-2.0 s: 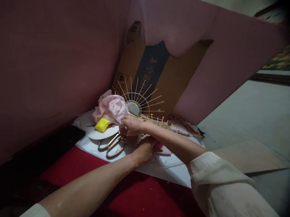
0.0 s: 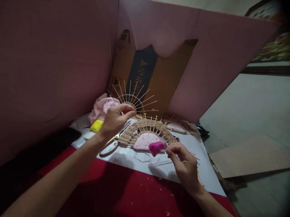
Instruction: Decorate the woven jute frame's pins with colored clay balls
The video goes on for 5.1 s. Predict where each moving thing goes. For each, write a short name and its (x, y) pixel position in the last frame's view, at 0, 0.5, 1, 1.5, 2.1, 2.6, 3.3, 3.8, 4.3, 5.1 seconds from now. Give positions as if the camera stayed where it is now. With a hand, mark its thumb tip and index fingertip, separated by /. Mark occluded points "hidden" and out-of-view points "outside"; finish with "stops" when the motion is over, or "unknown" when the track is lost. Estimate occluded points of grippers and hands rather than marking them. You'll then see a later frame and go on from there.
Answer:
left hand: (135, 113)/(135, 113) (121, 129)/(115, 134) (120, 131)/(112, 136) (119, 131)/(117, 134) (119, 134)/(118, 136) (118, 134)/(119, 134) (120, 132)/(116, 136) (120, 131)/(118, 135) (118, 135)/(117, 136) (118, 134)/(117, 135)
right hand: (169, 150)/(171, 154) (169, 156)/(170, 161) (171, 155)/(172, 160) stops

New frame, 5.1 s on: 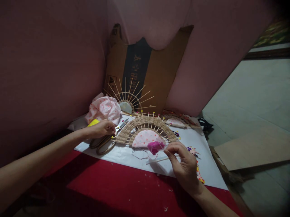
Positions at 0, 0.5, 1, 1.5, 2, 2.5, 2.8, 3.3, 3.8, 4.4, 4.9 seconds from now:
left hand: (115, 132)/(115, 134) (116, 133)/(114, 134) (115, 131)/(114, 133) (117, 130)/(110, 135) (114, 130)/(111, 135) (116, 130)/(114, 133) (114, 133)/(114, 134) (116, 133)/(114, 135) (119, 131)/(121, 132) (160, 158)/(160, 152) (154, 159)/(155, 154)
right hand: (167, 150)/(168, 155) (167, 150)/(168, 154) (167, 150)/(169, 155) (167, 150)/(168, 155) (167, 150)/(168, 156) (167, 150)/(168, 155) (167, 150)/(168, 155) (167, 151)/(168, 155) (167, 150)/(168, 156) (167, 151)/(166, 156) (161, 154)/(160, 154)

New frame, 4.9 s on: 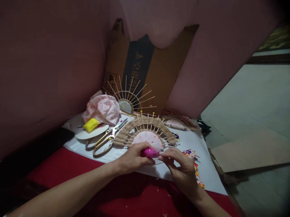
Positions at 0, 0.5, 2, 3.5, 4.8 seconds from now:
small pinch of magenta clay: hidden hidden hidden (168, 147) (175, 147)
left hand: (154, 163)/(155, 158) (156, 166)/(154, 162) (159, 160)/(153, 160) (159, 158)/(151, 158) (157, 158)/(151, 157)
right hand: (162, 158)/(161, 158) (163, 160)/(159, 158) (165, 155)/(161, 154) (168, 150)/(167, 144) (178, 142)/(172, 150)

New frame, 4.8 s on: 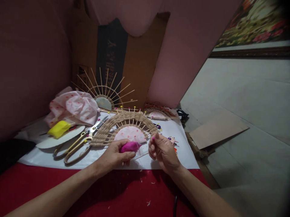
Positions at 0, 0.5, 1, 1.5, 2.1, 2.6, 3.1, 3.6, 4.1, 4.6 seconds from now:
magenta clay in clear plastic bag: (130, 147) (135, 155) (136, 152) (135, 154) (134, 154) (128, 142) (129, 153) (126, 160) (124, 162) (125, 160)
small pinch of magenta clay: (154, 139) (151, 138) hidden hidden hidden (79, 125) (135, 143) (135, 151) hidden hidden
left hand: (137, 153)/(132, 153) (142, 163)/(138, 159) (139, 160)/(141, 152) (140, 161)/(142, 152) (140, 160)/(141, 154) (130, 146)/(130, 144) (134, 157)/(132, 155) (134, 151)/(138, 153) (134, 153)/(136, 157) (133, 151)/(134, 156)
right hand: (155, 133)/(151, 142) (153, 135)/(152, 140) (94, 139)/(86, 142) (76, 147)/(75, 148) (79, 146)/(80, 149) (80, 122)/(78, 121) (135, 143)/(135, 143) (139, 151)/(136, 153) (139, 155)/(133, 152) (138, 156)/(132, 153)

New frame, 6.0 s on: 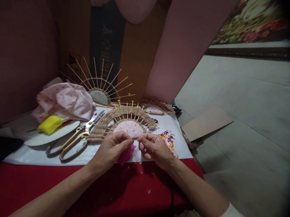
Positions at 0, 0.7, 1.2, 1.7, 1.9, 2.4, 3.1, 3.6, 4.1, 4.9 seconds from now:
magenta clay in clear plastic bag: (126, 154) (128, 155) (128, 153) (129, 156) (132, 158) (131, 144) (132, 144) (127, 153) (127, 151) (134, 140)
left hand: (134, 139)/(130, 147) (135, 141)/(132, 151) (132, 140)/(132, 144) (133, 152)/(131, 155) (136, 162)/(136, 167) (134, 149)/(134, 154) (135, 149)/(135, 152) (138, 151)/(135, 153) (137, 147)/(134, 148) (137, 150)/(133, 151)
right hand: (141, 137)/(139, 141) (142, 143)/(136, 142) (141, 141)/(140, 145) (141, 142)/(141, 144) (139, 144)/(139, 145) (139, 143)/(141, 142) (142, 141)/(137, 141) (141, 150)/(128, 146) (134, 151)/(130, 145) (139, 144)/(137, 138)

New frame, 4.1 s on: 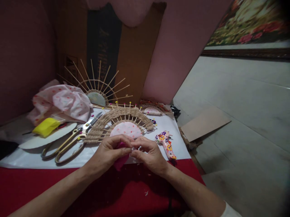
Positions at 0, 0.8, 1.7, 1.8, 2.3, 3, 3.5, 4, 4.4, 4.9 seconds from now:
magenta clay in clear plastic bag: (123, 153) (131, 141) (133, 144) (133, 144) (132, 147) (130, 140) stops
left hand: (134, 148)/(130, 150) (134, 152)/(130, 152) (135, 153)/(130, 154) (135, 153)/(129, 153) (133, 156)/(129, 157) (132, 148)/(129, 150) (135, 151)/(132, 152) stops
right hand: (130, 153)/(127, 146) (136, 145)/(134, 139) (138, 147)/(133, 138) (141, 146)/(133, 138) (135, 163)/(129, 148) (139, 146)/(136, 139) (142, 139)/(142, 137) (140, 139)/(141, 142) (140, 140)/(141, 143) (139, 141)/(140, 141)

